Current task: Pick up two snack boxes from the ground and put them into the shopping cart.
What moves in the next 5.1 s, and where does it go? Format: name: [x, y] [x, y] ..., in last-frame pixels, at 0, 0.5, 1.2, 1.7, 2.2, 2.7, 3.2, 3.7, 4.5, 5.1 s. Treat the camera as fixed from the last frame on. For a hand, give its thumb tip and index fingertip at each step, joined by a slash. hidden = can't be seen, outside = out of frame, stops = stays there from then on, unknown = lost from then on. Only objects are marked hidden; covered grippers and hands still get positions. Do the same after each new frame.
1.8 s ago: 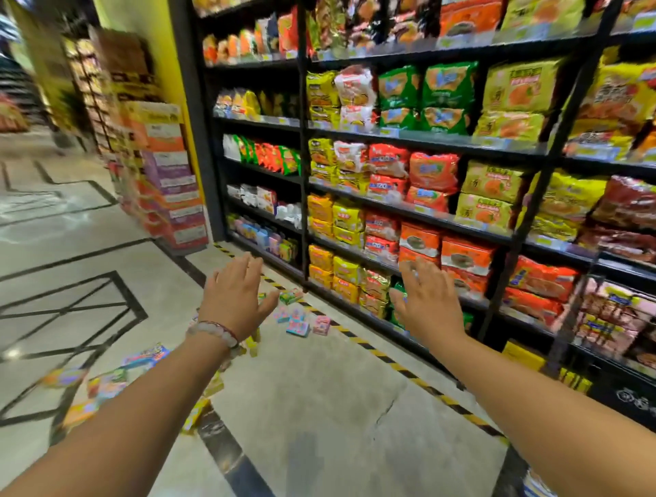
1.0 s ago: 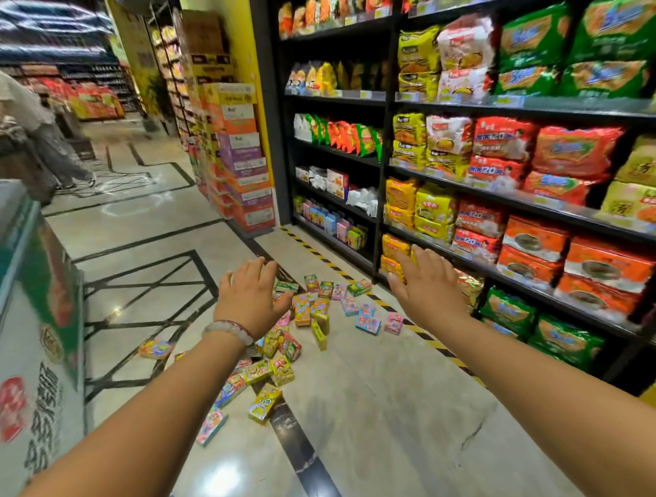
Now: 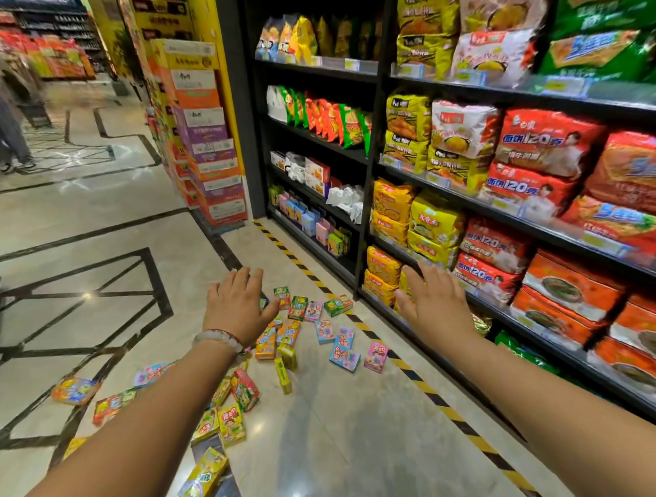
light blue snack box: [344, 359] [344, 359] [344, 359] [344, 359] [350, 358] [353, 346] [356, 286] [356, 234] [382, 258] outside
pink snack box: [376, 356] [376, 356] [376, 356] [376, 356] [376, 360] [379, 353] [390, 295] [405, 242] [436, 302] outside
left hand: [278, 294]/[257, 271] [303, 234]/[291, 225] [346, 236]/[338, 229] [349, 335]/[351, 320] [342, 362]/[348, 352] [356, 346]/[351, 340] [359, 284]/[358, 284] [357, 229]/[356, 233] [396, 254]/[395, 260] outside
right hand: [400, 286]/[408, 260] [381, 229]/[394, 220] [388, 238]/[395, 243] [382, 348]/[376, 336] [378, 352]/[370, 350] [383, 351]/[382, 345] [393, 293]/[395, 293] [409, 241]/[410, 244] [447, 304]/[447, 309] outside

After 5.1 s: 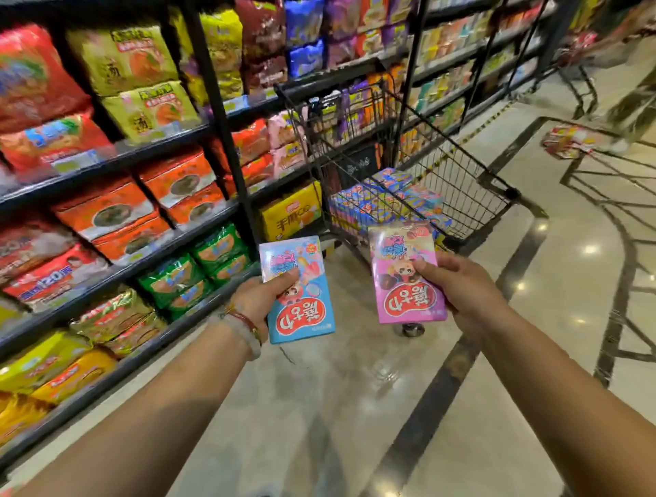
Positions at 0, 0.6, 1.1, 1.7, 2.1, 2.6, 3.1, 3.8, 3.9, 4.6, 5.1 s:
light blue snack box: [297, 289] [432, 226] [458, 182] [484, 172] [471, 170] [441, 175] [416, 182] [408, 190] stops
pink snack box: [407, 273] [522, 233] [539, 196] [579, 177] [544, 162] [493, 164] [440, 182] [421, 190] [421, 191] [429, 185] [429, 185]
left hand: [306, 271]/[307, 276] [435, 212]/[434, 215] [460, 175]/[458, 181] [478, 166]/[478, 173] [465, 164]/[460, 175] [438, 160]/[422, 185] [408, 178]/[391, 191] [410, 189]/[402, 206] [412, 192]/[404, 207] [400, 122]/[380, 129] [446, 71]/[411, 61]
right hand: [421, 261]/[421, 260] [536, 214]/[534, 216] [551, 180]/[548, 184] [589, 161]/[584, 165] [551, 149]/[550, 151] [496, 152]/[493, 154] [440, 170]/[437, 174] [417, 189]/[412, 191] [415, 188]/[411, 191] [425, 110]/[417, 104] [484, 49]/[472, 28]

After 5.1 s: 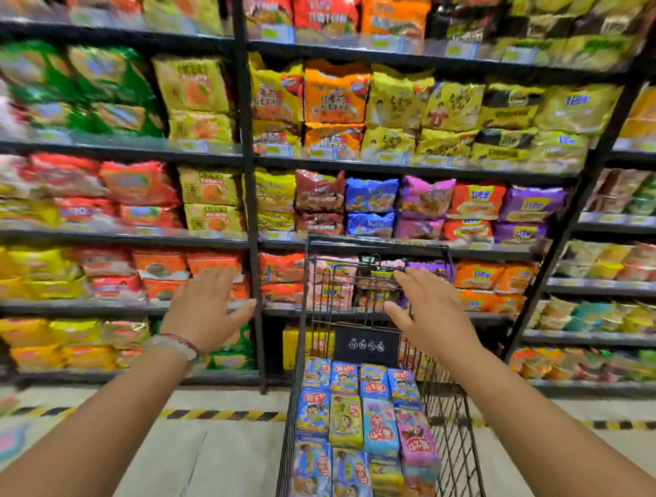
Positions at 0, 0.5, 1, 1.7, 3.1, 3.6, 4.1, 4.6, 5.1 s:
left hand: [259, 295]/[239, 266] [33, 463]/outside unknown
right hand: [384, 297]/[394, 263] [324, 362]/[329, 309] outside unknown

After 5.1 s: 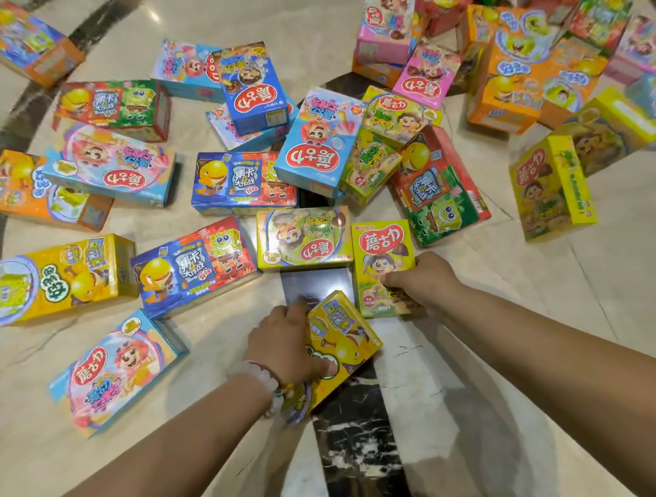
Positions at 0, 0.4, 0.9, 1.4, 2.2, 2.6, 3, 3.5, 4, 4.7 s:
yellow SpongeBob snack box: [330, 354] [312, 343] [259, 334] hidden hidden hidden hidden hidden hidden hidden
yellow-green mushroom biscuit box: [384, 268] [375, 262] [457, 273] hidden hidden hidden hidden hidden hidden hidden
left hand: [334, 361]/[308, 293] [323, 348]/[296, 297] [251, 322]/[255, 290] unknown
right hand: [379, 272]/[395, 270] [350, 272]/[386, 260] [470, 277]/[466, 267] unknown

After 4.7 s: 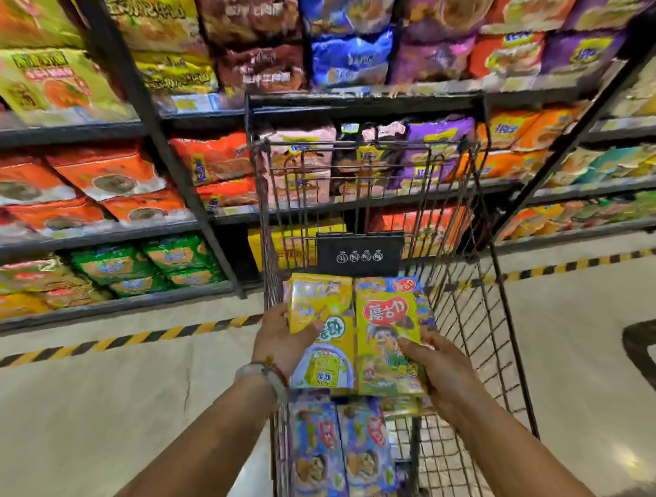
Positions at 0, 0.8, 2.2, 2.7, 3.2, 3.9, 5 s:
yellow SpongeBob snack box: [322, 331] [306, 299] [303, 306] [303, 306] [303, 306] hidden hidden
yellow-green mushroom biscuit box: [390, 342] [343, 299] [342, 304] [342, 304] [342, 304] hidden hidden
left hand: [319, 320]/[308, 308] [326, 311]/[313, 289] [135, 299]/[73, 204] unknown
right hand: [396, 338]/[402, 330] [341, 307]/[336, 311] [375, 282]/[390, 204] outside/[591, 421] unknown

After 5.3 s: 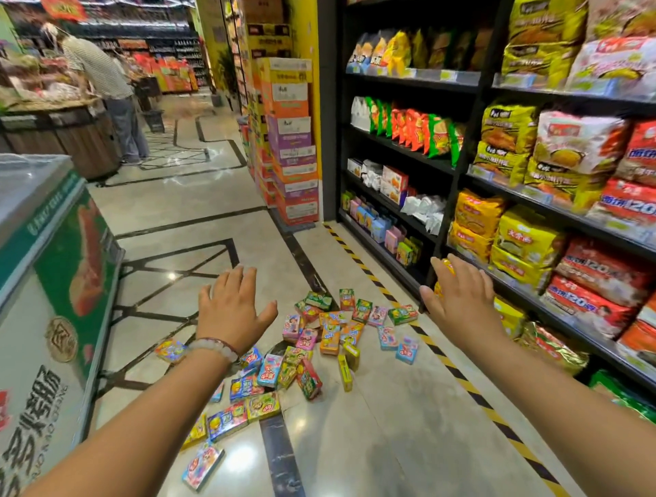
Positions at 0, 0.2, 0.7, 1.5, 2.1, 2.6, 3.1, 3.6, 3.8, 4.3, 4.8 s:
yellow-green mushroom biscuit box: [344, 372] [344, 372] [344, 372] [344, 372] [344, 372] [349, 360] [342, 292] [335, 247] [345, 250] [445, 337] outside
yellow-green biscuit box with blue ring: [351, 355] [351, 355] [351, 355] [351, 355] [354, 349] [379, 340] [394, 292] [384, 259] [394, 265] [512, 416] outside
left hand: [277, 293]/[253, 267] [287, 264]/[270, 246] [300, 238]/[288, 229] [318, 318]/[310, 311] [335, 361]/[339, 350] [346, 359]/[348, 354] [341, 289]/[339, 294] [332, 244]/[335, 248] [349, 242]/[349, 252] [449, 323]/[449, 338] outside
right hand: [424, 279]/[435, 250] [407, 258]/[420, 239] [377, 241]/[390, 235] [364, 323]/[369, 321] [353, 355]/[357, 350] [381, 342]/[382, 345] [398, 290]/[400, 295] [395, 259]/[393, 262] [410, 269]/[406, 269] [541, 435]/[527, 428] unknown

